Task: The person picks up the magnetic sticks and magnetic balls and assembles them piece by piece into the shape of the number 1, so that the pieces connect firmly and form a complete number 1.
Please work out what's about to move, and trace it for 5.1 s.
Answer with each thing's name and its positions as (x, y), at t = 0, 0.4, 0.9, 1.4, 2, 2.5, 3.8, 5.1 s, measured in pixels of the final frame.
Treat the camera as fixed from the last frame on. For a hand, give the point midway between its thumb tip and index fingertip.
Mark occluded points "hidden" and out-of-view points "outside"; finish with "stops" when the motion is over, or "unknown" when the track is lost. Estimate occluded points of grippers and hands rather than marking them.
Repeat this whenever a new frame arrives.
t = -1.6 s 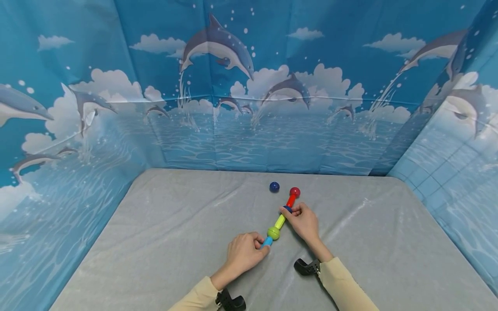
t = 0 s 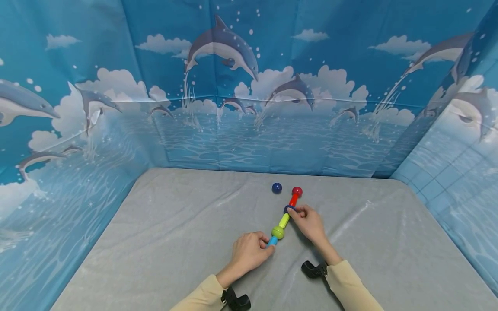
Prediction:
multicolored magnetic stick-and-ball chain: (285, 219) (285, 219) (286, 218) (289, 216) (290, 214) (291, 213) stops
left hand: (280, 245) (280, 245) (282, 243) (285, 240) (286, 238) (288, 237) (278, 228) (282, 194)
right hand: (301, 211) (304, 215) (299, 223) (294, 227) stops

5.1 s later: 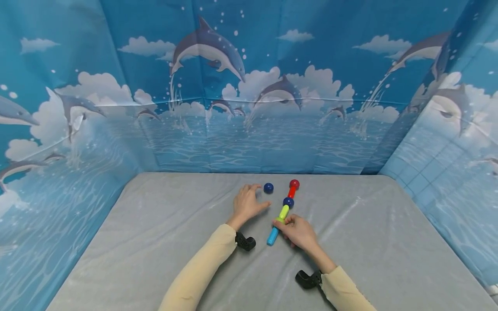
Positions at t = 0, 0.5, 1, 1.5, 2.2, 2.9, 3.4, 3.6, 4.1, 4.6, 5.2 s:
dark blue magnetic ball: (268, 188) (268, 188) (268, 188) (268, 188) (269, 188) (267, 190) (263, 193) (262, 195) (261, 202) (257, 214) (258, 227)
left hand: (273, 194) (275, 190) (278, 187) (280, 185) (280, 187) (279, 189) (274, 193) (273, 196) (271, 202) (268, 213) (268, 227)

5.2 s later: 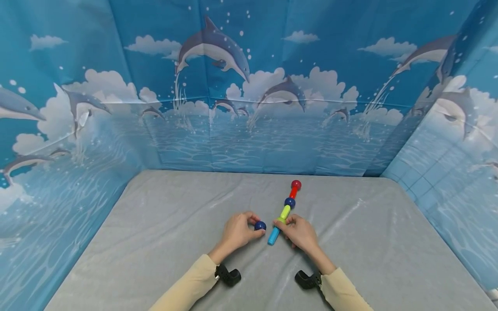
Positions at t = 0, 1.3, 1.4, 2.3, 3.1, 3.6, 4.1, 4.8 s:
dark blue magnetic ball: (260, 226) (261, 242) (262, 242) (265, 246) stops
left hand: (270, 227) (270, 242) (270, 243) (273, 247) stops

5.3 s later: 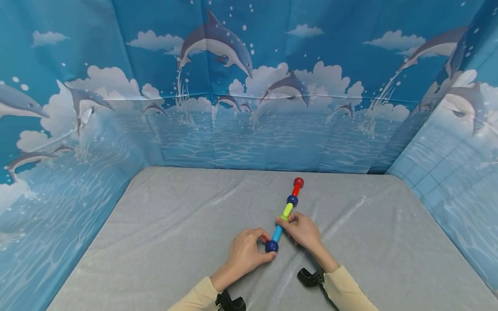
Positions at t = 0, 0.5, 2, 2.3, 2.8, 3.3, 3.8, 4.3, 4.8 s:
multicolored magnetic stick-and-ball chain: (288, 210) (287, 211) (285, 213) (285, 213) (282, 212) (278, 213) (274, 212) (272, 212) (269, 212)
right hand: (290, 222) (289, 223) (295, 214) (298, 209) (295, 206) (291, 205) (286, 204) (282, 203) (279, 203)

